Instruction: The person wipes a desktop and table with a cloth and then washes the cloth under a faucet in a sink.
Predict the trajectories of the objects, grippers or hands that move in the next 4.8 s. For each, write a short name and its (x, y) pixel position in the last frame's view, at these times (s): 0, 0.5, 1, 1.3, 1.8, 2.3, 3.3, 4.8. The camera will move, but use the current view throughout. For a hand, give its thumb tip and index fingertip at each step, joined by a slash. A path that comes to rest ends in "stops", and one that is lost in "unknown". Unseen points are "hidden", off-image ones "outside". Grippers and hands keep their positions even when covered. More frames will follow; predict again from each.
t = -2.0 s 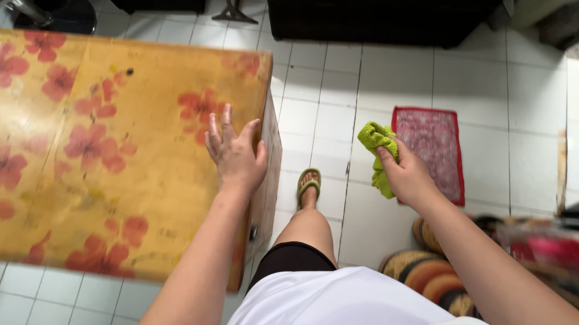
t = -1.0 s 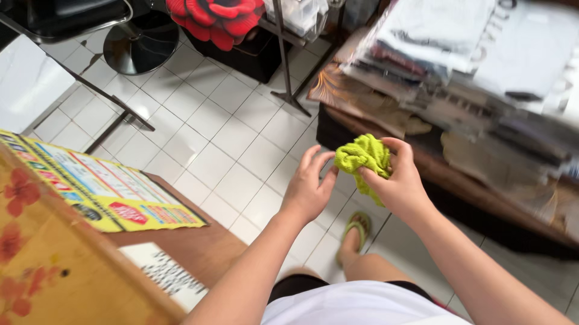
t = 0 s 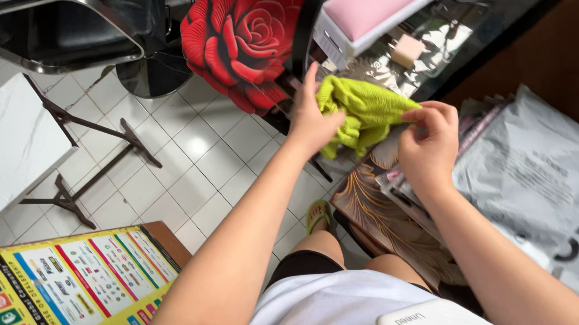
lime green cloth: (360, 112) (356, 107) (361, 105) (365, 103) (374, 110) (370, 97) (362, 97) outside
small pink plug adapter: (407, 51) (405, 48) (480, 94) (548, 195) (542, 195) (542, 195) (542, 195) hidden
left hand: (341, 111)/(317, 62) (347, 126)/(355, 96) (349, 123)/(355, 95) (354, 119)/(360, 93) (366, 109)/(363, 99) (321, 116)/(326, 94) (306, 113)/(291, 83) outside
right hand: (411, 130)/(407, 119) (402, 73)/(402, 47) (464, 103)/(481, 98) (540, 198)/(539, 197) (443, 147)/(440, 126) (325, 133)/(336, 89) (366, 150)/(356, 125) outside

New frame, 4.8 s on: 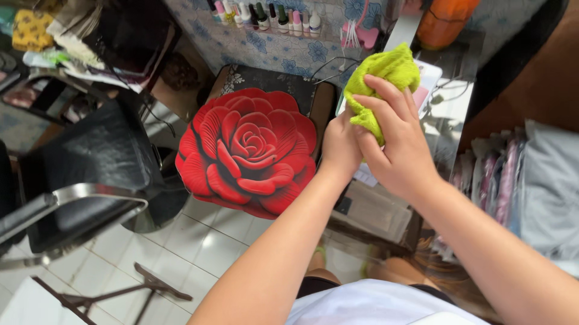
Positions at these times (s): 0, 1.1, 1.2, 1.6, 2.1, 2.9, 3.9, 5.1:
lime green cloth: (383, 83) (422, 8) (401, 50) (403, 26) (394, 66) (358, 147) (344, 211) (380, 221)
left hand: (354, 107)/(367, 108) (384, 121)/(362, 104) (381, 121)/(359, 104) (380, 120)/(355, 104) (382, 124)/(359, 107) (310, 149)/(351, 151) (312, 167)/(339, 181) (343, 204)/(334, 191)
right hand: (363, 130)/(359, 101) (389, 53)/(397, 23) (383, 87)/(384, 59) (408, 3)/(396, 4) (377, 132)/(363, 109) (354, 212)/(335, 187) (339, 241)/(332, 238) (395, 265)/(376, 237)

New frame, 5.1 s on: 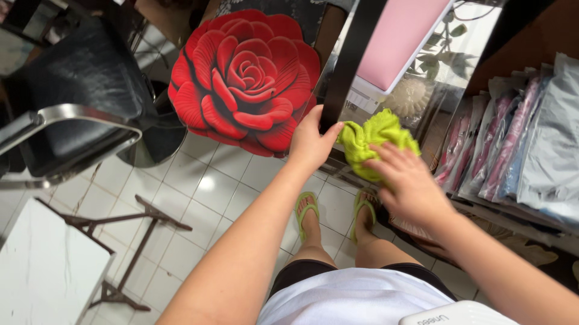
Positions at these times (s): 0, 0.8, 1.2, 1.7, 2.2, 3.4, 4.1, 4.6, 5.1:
lime green cloth: (378, 143) (421, 105) (416, 104) (438, 109) (413, 31) outside (473, 36) (436, 116) (467, 48)
left hand: (341, 123)/(333, 110) (346, 127)/(328, 110) (342, 127)/(329, 111) (410, 115)/(403, 76) (405, 92)/(355, 53) (412, 94)/(357, 54) (436, 87)/(380, 45) (413, 138)/(378, 100) (412, 150)/(385, 114)
right hand: (387, 187)/(372, 159) (433, 131)/(430, 114) (428, 130)/(425, 113) (459, 105)/(455, 95) (415, 74)/(391, 46) (427, 36)/(416, 3) (470, 65)/(462, 43) (444, 151)/(437, 130) (459, 90)/(456, 51)

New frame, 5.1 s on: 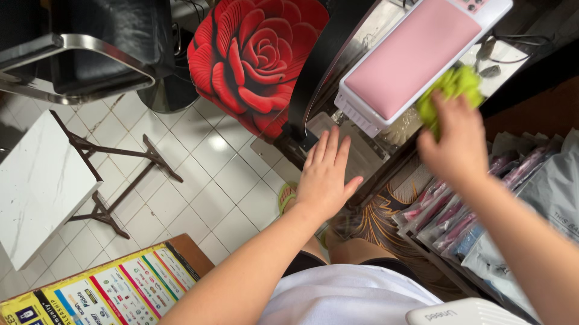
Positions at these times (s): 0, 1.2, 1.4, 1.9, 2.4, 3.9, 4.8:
lime green cloth: (449, 95) (342, 179) (319, 196) (267, 168) (230, 156) (327, 69) (378, 26)
left hand: (360, 179)/(345, 136) (279, 155)/(275, 120) (278, 154)/(274, 119) (268, 158)/(272, 126) (237, 153)/(246, 123) (313, 98)/(335, 78) (360, 50)/(393, 37)
right hand: (428, 134)/(438, 94) (326, 211)/(336, 184) (300, 225)/(295, 194) (267, 194)/(266, 171) (241, 157)/(254, 141) (303, 141)/(305, 127) (302, 138)/(298, 121)

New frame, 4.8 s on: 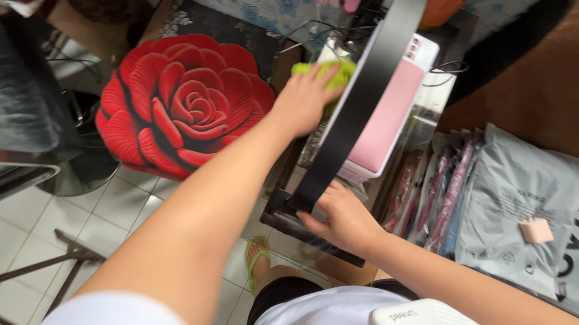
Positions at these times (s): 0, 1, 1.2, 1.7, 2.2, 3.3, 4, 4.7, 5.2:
lime green cloth: (327, 77) (284, 175) (267, 199) (252, 241) (366, 242) (372, 198) (388, 182) (378, 195) (374, 209)
left hand: (316, 101)/(344, 84) (270, 196)/(293, 180) (251, 226)/(275, 208) (247, 261)/(256, 238) (290, 253)/(281, 225) (335, 273)/(261, 222) (337, 273)/(263, 225) (338, 273)/(265, 228) (339, 267)/(289, 236)
right hand: (303, 217)/(294, 201) (299, 221)/(301, 199) (296, 220)/(301, 204) (321, 236)/(355, 217) (391, 243)/(396, 214) (405, 206)/(400, 203) (409, 200)/(404, 175) (399, 216)/(396, 188) (392, 235)/(385, 213)

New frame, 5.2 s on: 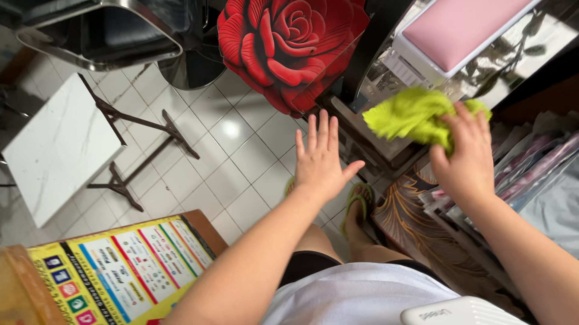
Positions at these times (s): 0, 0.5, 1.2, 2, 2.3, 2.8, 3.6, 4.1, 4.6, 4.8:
lime green cloth: (422, 117) (456, 150) (387, 198) (429, 137) (398, 156) (339, 223) outside outside outside outside
left hand: (363, 167)/(329, 116) (366, 178)/(350, 129) (318, 176)/(354, 158) (319, 179)/(354, 157) (316, 179)/(352, 158) (306, 189)/(335, 167) outside outside outside outside
right hand: (429, 151)/(431, 123) (470, 162)/(485, 149) (413, 196)/(402, 183) (413, 153)/(417, 138) (377, 183)/(380, 165) (358, 219)/(360, 203) outside outside outside outside

